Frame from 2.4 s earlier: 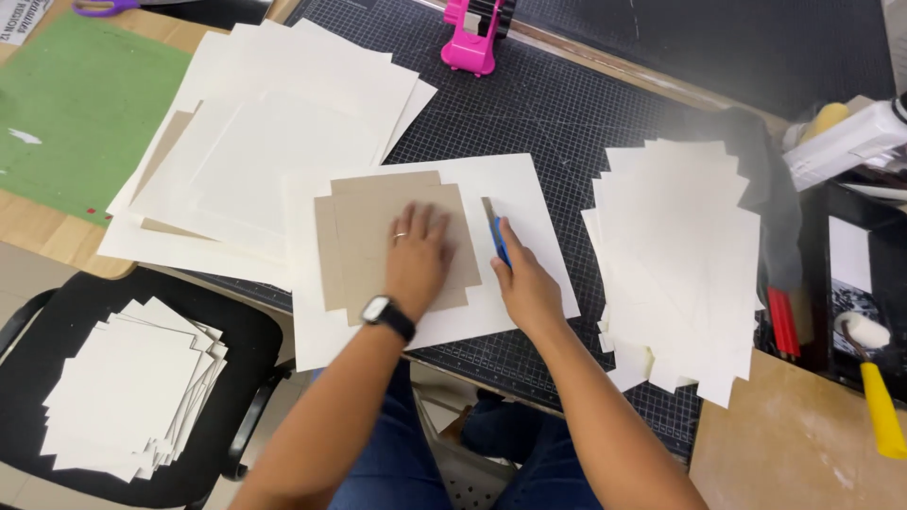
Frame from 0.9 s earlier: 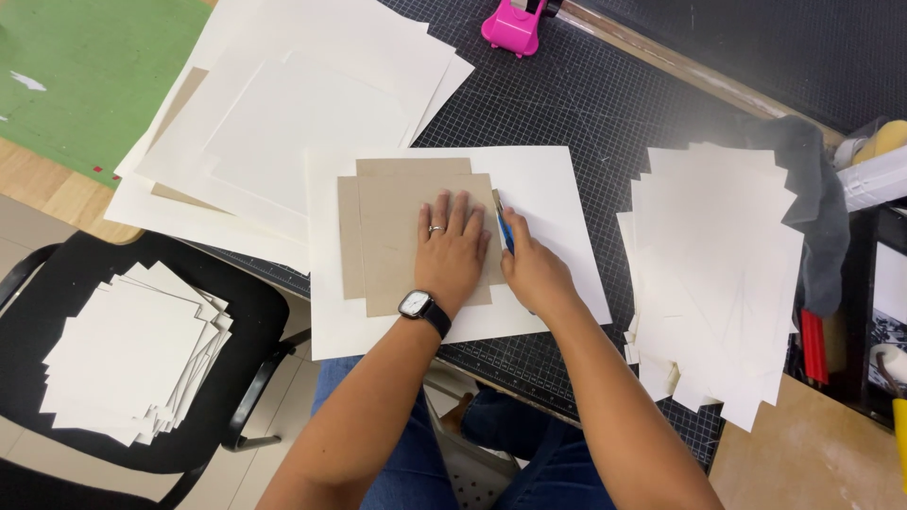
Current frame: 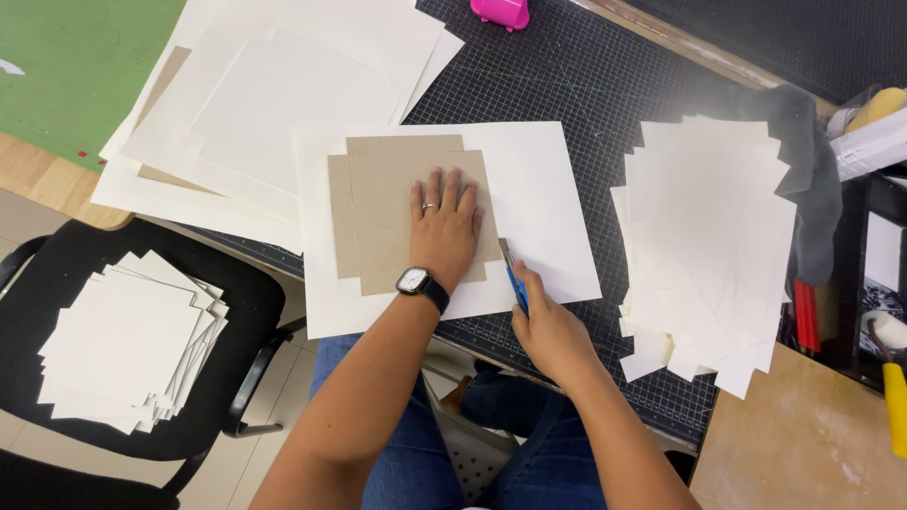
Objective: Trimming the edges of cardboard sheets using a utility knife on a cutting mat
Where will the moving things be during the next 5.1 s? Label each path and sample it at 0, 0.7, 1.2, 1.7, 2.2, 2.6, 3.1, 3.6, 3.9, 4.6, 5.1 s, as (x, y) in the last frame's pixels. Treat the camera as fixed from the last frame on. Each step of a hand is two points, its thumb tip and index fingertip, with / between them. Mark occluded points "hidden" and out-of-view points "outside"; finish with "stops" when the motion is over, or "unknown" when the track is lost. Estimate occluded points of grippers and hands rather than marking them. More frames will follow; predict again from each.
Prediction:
blue utility knife: (516, 285) (532, 352) (513, 316) (503, 311) (500, 303) (508, 343) (545, 366) (545, 308) (600, 294) (557, 238) (551, 232)
notched brown cardboard with white paper backing: (412, 214) (414, 214) (413, 214) (413, 214) (413, 213) (413, 213) (416, 213) (417, 241) (431, 231) (461, 248) (460, 249)
left hand: (480, 211)/(472, 186) (479, 208)/(472, 186) (481, 213)/(474, 188) (480, 212)/(472, 187) (480, 211)/(472, 187) (480, 206)/(473, 186) (459, 173)/(453, 148) (422, 174)/(407, 146) (412, 159)/(395, 143) (505, 266)/(508, 227) (520, 254)/(520, 225)
right hand: (522, 313)/(517, 273) (529, 384)/(535, 328) (508, 347)/(517, 301) (499, 339)/(505, 294) (505, 333)/(502, 290) (510, 377)/(510, 324) (533, 386)/(556, 331) (543, 303)/(570, 277) (595, 289)/(629, 264) (549, 253)/(558, 219) (547, 247)/(553, 216)

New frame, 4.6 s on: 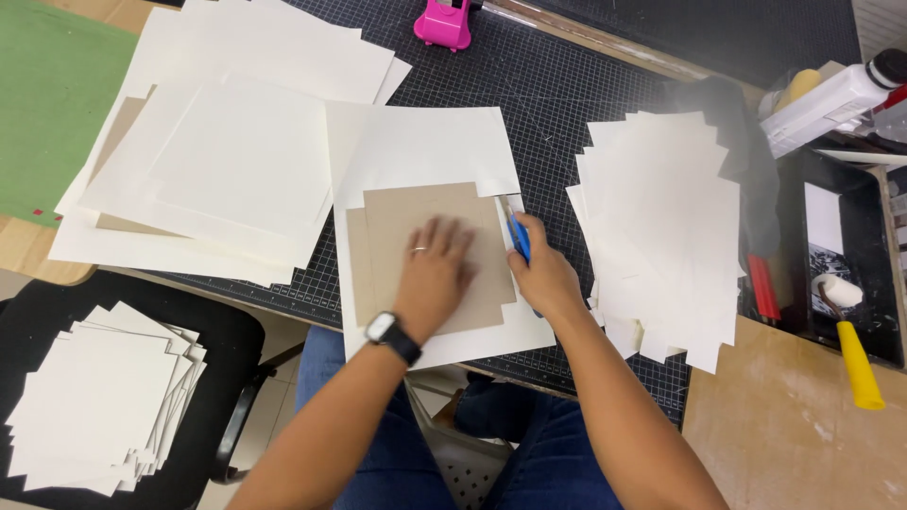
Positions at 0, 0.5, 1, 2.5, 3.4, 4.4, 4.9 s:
blue utility knife: (519, 238) (513, 233) (507, 237) (534, 354) (582, 329) (518, 359) (517, 360)
left hand: (474, 271)/(472, 233) (487, 258)/(484, 230) stops
right hand: (513, 253)/(518, 220) (510, 248)/(513, 218) (508, 253)/(509, 227) (534, 383)/(533, 345) (575, 349)/(588, 307) (510, 378)/(517, 337) (520, 389)/(517, 352)

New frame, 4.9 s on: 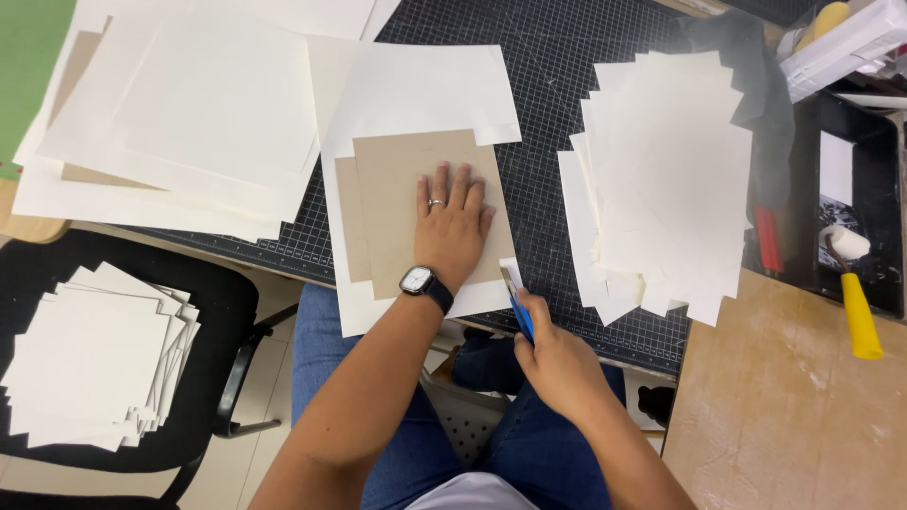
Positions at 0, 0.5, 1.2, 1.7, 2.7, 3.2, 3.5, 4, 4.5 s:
blue utility knife: (520, 313) (551, 354) (509, 267) (499, 302) (467, 286) (489, 294) (475, 303) (519, 330) (636, 303)
notched brown cardboard with white paper backing: (424, 213) (423, 211) (421, 208) (397, 202) stops
small white paper scrap: hidden hidden hidden hidden hidden hidden hidden (449, 309) (607, 275)
left hand: (491, 210)/(480, 183) (481, 204)/(475, 182) (406, 123)/(377, 100) (426, 285)/(422, 248) (435, 294)/(420, 248) (436, 294)/(421, 248) (429, 283)/(422, 249) (367, 169)/(341, 136) (375, 154)/(344, 120)
right hand: (523, 341)/(519, 305) (548, 389)/(545, 345) (492, 282)/(517, 236) (500, 318)/(477, 286) (501, 306)/(475, 285) (526, 314)/(501, 297) (506, 328)/(480, 304) (526, 351)/(504, 311) (633, 322)/(631, 288)

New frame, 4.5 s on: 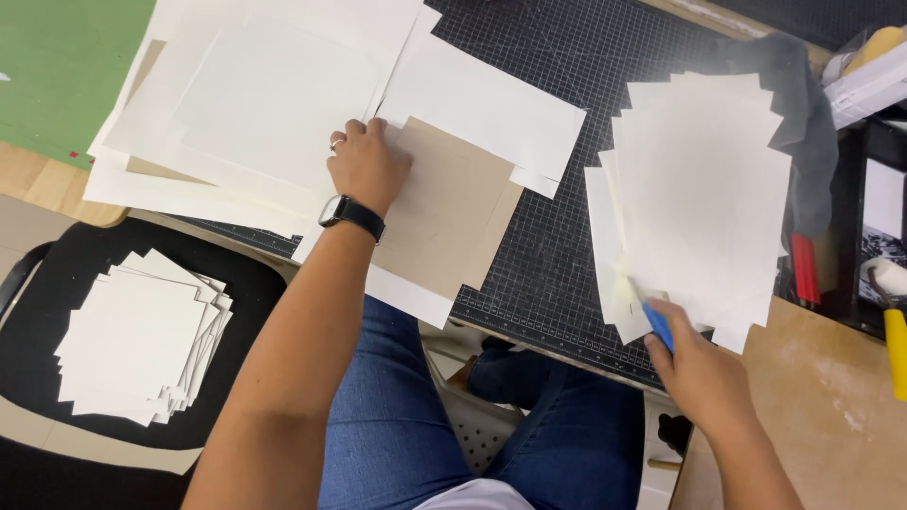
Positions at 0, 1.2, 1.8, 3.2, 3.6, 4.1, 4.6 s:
blue utility knife: (658, 323) (595, 282) (597, 285) (558, 181) (556, 177) (558, 208) (566, 260)
notched brown cardboard with white paper backing: (427, 210) (506, 274) (492, 251) (469, 205) stops
left hand: (407, 163)/(380, 130) (416, 305)/(392, 277) (450, 225)/(445, 219) (528, 212)/(527, 188) stops
right hand: (654, 342)/(652, 308) (587, 271)/(609, 249) (594, 284)/(618, 262) (552, 192)/(557, 161) (553, 190)/(555, 163) (556, 227)/(556, 201) (565, 283)/(564, 254)

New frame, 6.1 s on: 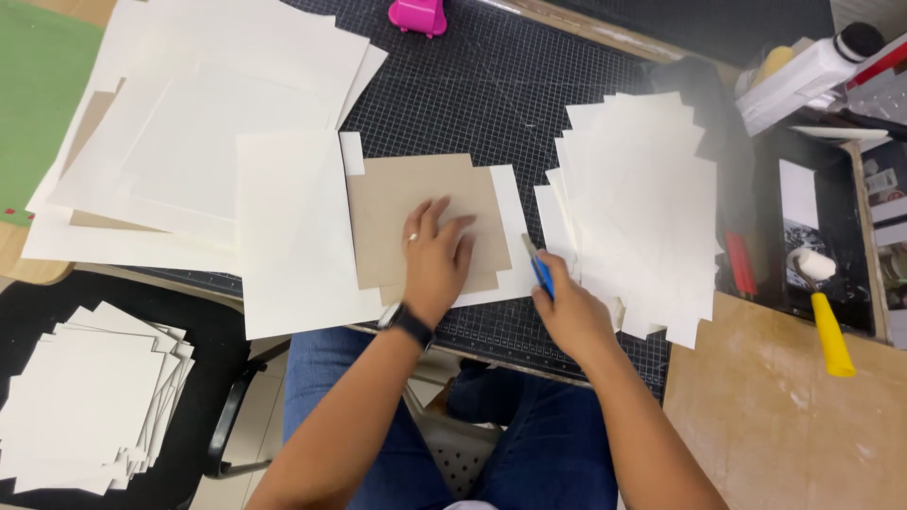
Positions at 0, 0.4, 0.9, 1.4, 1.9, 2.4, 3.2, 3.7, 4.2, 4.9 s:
blue utility knife: (543, 275) (573, 289) (562, 221) (549, 249) (462, 293) (445, 274) (483, 309) (479, 305) (468, 280) (490, 364)
notched brown cardboard with white paper backing: (427, 228) (432, 234) (434, 235) (461, 197) stops
narrow white paper strip: (510, 217) (531, 212) (548, 210) hidden hidden hidden hidden hidden hidden hidden
left hand: (467, 237)/(469, 220) (443, 311)/(432, 287) (437, 320)/(431, 299) (506, 292)/(503, 272) (416, 256)/(421, 230) (416, 258)/(421, 229) (418, 260)/(428, 232) (442, 262)/(428, 231) (445, 265)/(428, 231) (387, 337)/(408, 309)
right hand: (537, 294)/(538, 263) (557, 294)/(568, 264) (551, 228)/(556, 204) (539, 254)/(559, 219) (462, 312)/(455, 264) (463, 319)/(455, 277) (486, 332)/(480, 284) (483, 323)/(478, 280) (489, 321)/(478, 282) (463, 379)/(478, 357)

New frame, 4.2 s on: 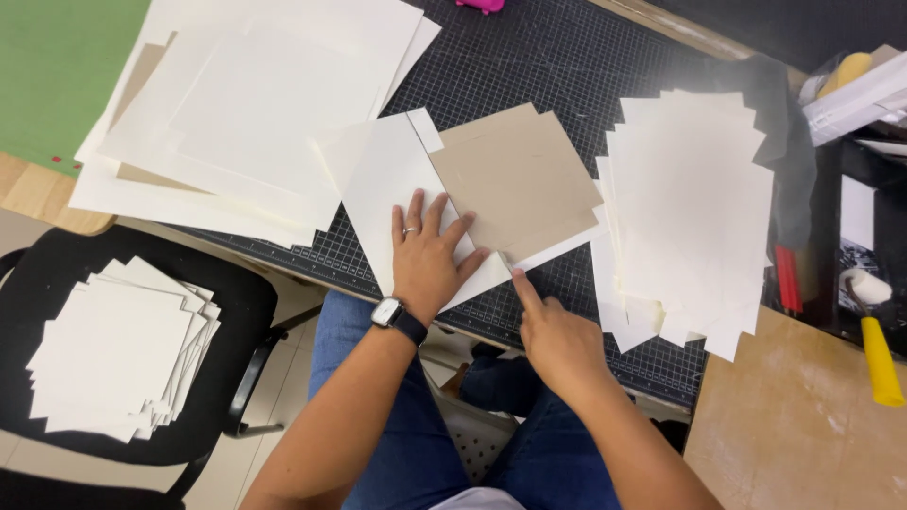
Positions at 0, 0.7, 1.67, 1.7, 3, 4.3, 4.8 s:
blue utility knife: (510, 271) (526, 358) (753, 372) (752, 373) (576, 298) (579, 268) (583, 260)
notched brown cardboard with white paper backing: (516, 183) (516, 183) (515, 187) (515, 186) (500, 225) (474, 191) (472, 189)
large rectangular white paper offcut: (393, 210) (406, 215) (685, 265) (683, 265) (690, 256) stops
left hand: (486, 253)/(471, 217) (424, 321)/(447, 295) (503, 164)/(489, 114) (504, 161)/(485, 106) (432, 220)/(422, 177) (537, 247)/(540, 237) (537, 245)/(536, 236)
right hand: (528, 315)/(519, 273) (499, 370)/(513, 349) (726, 349)/(757, 362) (726, 350)/(758, 370) (553, 299)/(576, 288) (574, 286)/(576, 243) (588, 282)/(575, 248)

